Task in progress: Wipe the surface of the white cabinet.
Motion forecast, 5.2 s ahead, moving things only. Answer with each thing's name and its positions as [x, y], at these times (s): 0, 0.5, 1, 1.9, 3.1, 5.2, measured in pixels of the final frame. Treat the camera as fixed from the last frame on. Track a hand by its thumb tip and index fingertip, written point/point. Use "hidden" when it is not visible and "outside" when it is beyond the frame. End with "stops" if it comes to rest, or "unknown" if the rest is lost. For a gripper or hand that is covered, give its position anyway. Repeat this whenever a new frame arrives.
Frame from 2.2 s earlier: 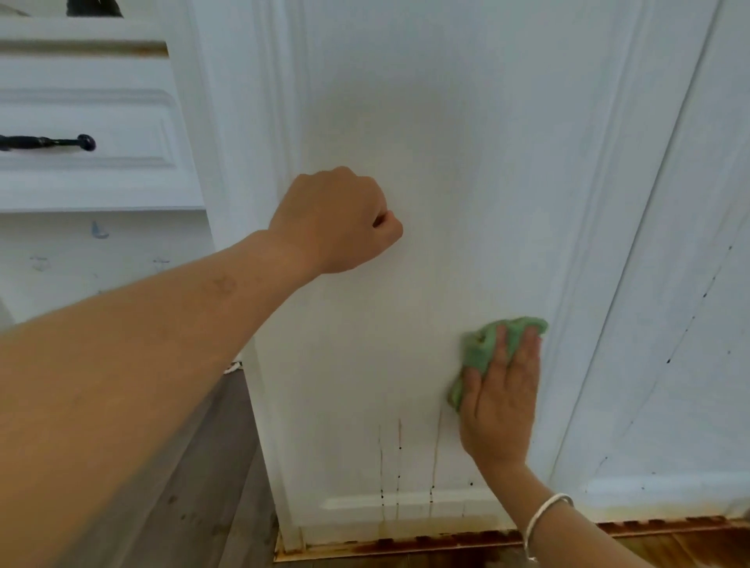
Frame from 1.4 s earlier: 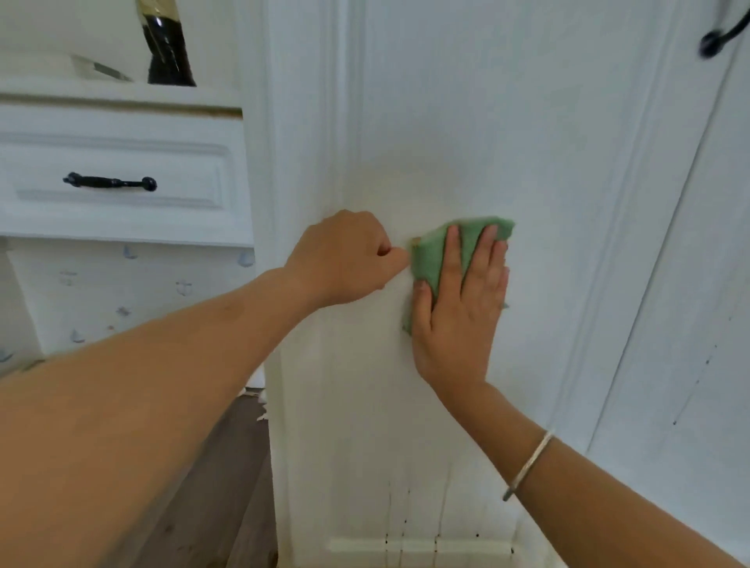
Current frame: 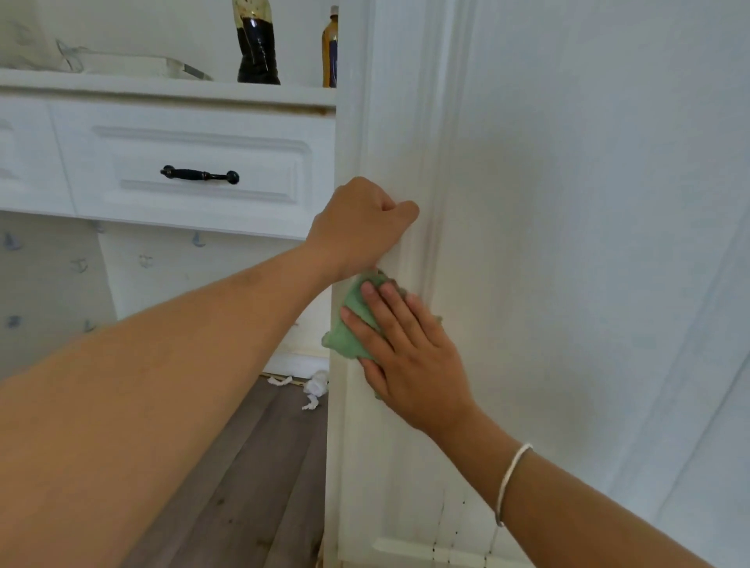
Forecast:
green rag: [361, 319] [473, 303] [426, 430] [455, 486] [588, 462] [501, 529]
left hand: [406, 206]/[386, 241] [404, 212]/[377, 244] [444, 293]/[410, 312] [484, 374]/[460, 396] [474, 402]/[440, 423] [463, 433]/[440, 453]
right hand: [365, 344]/[351, 299] [472, 324]/[481, 273] [454, 447]/[415, 414] [437, 478]/[494, 490] [573, 469]/[623, 444] [522, 541]/[521, 560]

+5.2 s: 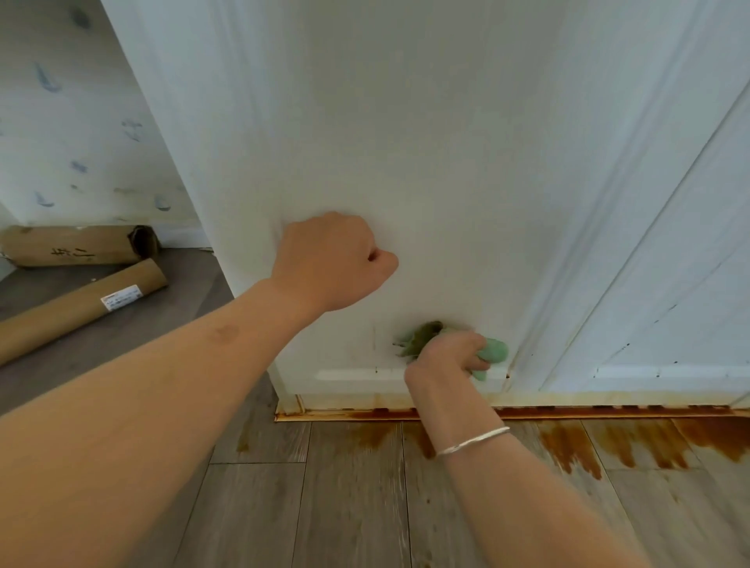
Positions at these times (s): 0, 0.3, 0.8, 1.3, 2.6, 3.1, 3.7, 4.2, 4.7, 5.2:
green rag: [443, 344] [343, 346] [421, 306] [417, 353] [478, 380] [555, 263] [490, 385] [346, 392] [441, 301] [433, 305]
left hand: [380, 246]/[347, 270] [381, 250]/[348, 273] [375, 250]/[340, 273] [372, 251]/[338, 272] [421, 262]/[391, 290] [421, 264]/[390, 292] [407, 263]/[376, 285] [401, 271]/[371, 294] [383, 254]/[348, 281] [379, 254]/[347, 280]
right hand: [461, 350]/[463, 367] [382, 335]/[365, 326] [401, 330]/[430, 288] [439, 368]/[419, 330] [479, 381]/[530, 388] [545, 272]/[603, 234] [514, 373]/[541, 388] [372, 372]/[358, 369] [403, 318]/[438, 273] [417, 302]/[456, 250]

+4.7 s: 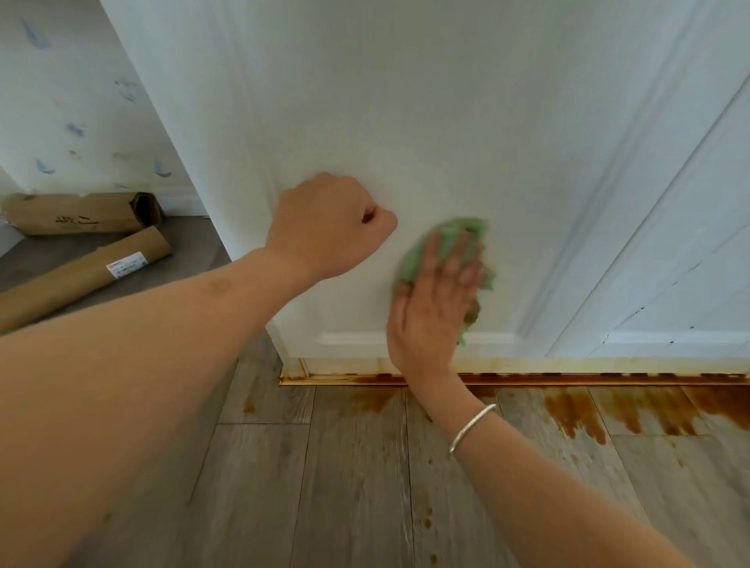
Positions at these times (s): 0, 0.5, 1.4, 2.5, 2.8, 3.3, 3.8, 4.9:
green rag: [445, 260] [437, 265] [475, 247] [373, 351] [381, 350] [378, 310] [659, 115] [427, 254]
left hand: [382, 208]/[345, 237] [378, 208]/[344, 235] [376, 210]/[351, 245] [351, 310]/[343, 300] [347, 316]/[366, 309] [319, 266]/[348, 257] [387, 178]/[390, 203] [390, 48]/[361, 106]
right hand: [405, 279]/[442, 229] [420, 262]/[462, 204] [466, 233]/[533, 204] [373, 325]/[375, 324] [382, 351]/[393, 333] [395, 278]/[389, 291] [624, 141]/[626, 142] [393, 284]/[420, 231]

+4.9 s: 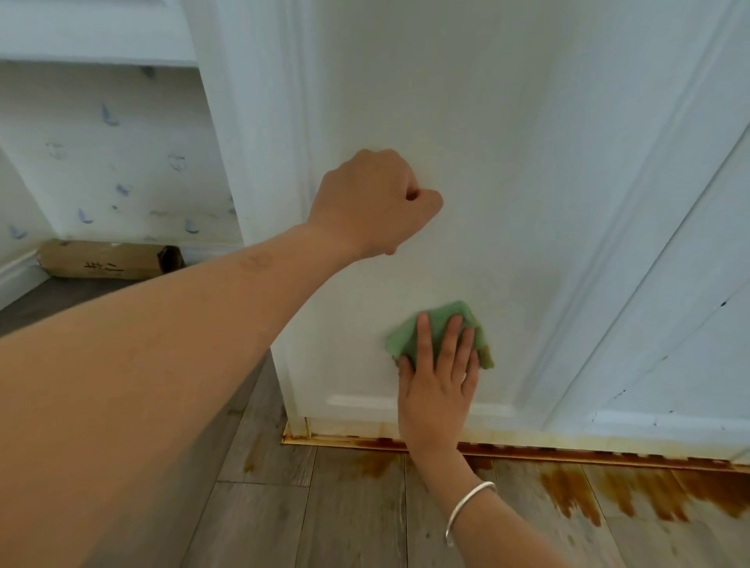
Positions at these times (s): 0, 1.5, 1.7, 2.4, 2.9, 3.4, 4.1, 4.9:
green rag: [436, 331] [493, 408] [464, 410] [464, 426] [464, 432] [333, 426] [287, 440] [304, 454]
left hand: [421, 190]/[395, 223] [404, 294]/[375, 314] [405, 294]/[376, 314] [405, 305]/[377, 321] [408, 304]/[381, 320] [405, 310]/[379, 320] [405, 312]/[376, 321] [402, 316]/[372, 323]
right hand: [404, 354]/[431, 313] [499, 409]/[515, 428] [458, 413]/[475, 427] [452, 427]/[466, 431] [453, 413]/[450, 414] [348, 410]/[336, 392] [291, 435]/[285, 428] [302, 439]/[293, 441]

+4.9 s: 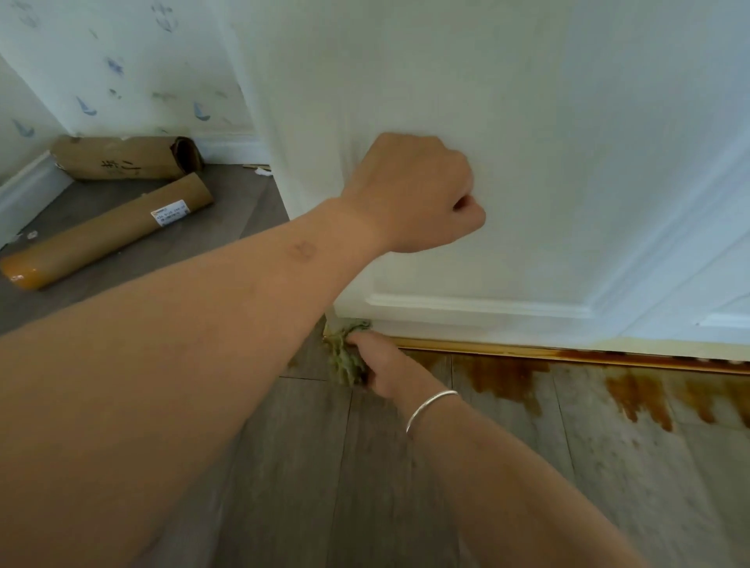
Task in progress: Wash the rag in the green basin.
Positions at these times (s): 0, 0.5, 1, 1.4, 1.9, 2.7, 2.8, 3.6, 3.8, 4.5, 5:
green rag: [346, 354] [363, 346] hidden hidden hidden hidden hidden hidden hidden hidden hidden
left hand: [468, 189]/[426, 198] [423, 261]/[411, 280] unknown
right hand: [342, 340]/[333, 341] [328, 330]/[328, 298] unknown

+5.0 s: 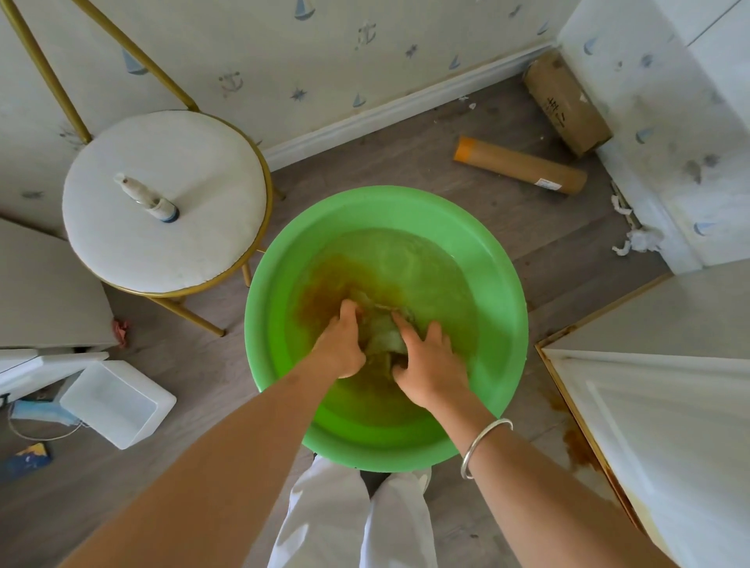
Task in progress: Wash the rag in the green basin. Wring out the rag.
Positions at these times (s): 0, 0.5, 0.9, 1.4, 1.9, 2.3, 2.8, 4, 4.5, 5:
green rag: [382, 336] [413, 333] [417, 344] [398, 342] [375, 332] [380, 333] [386, 333] hidden hidden hidden
left hand: [354, 353]/[358, 312] [412, 324]/[435, 329] [455, 311]/[448, 307] [413, 279]/[428, 299] [394, 274]/[401, 298] [369, 270]/[382, 300] [378, 286]/[397, 306] unknown
right hand: [391, 358]/[397, 308] [439, 312]/[404, 313] [418, 321]/[387, 307] [395, 322]/[344, 333] [358, 345]/[371, 363] [364, 358]/[368, 369] [368, 352]/[379, 341] unknown

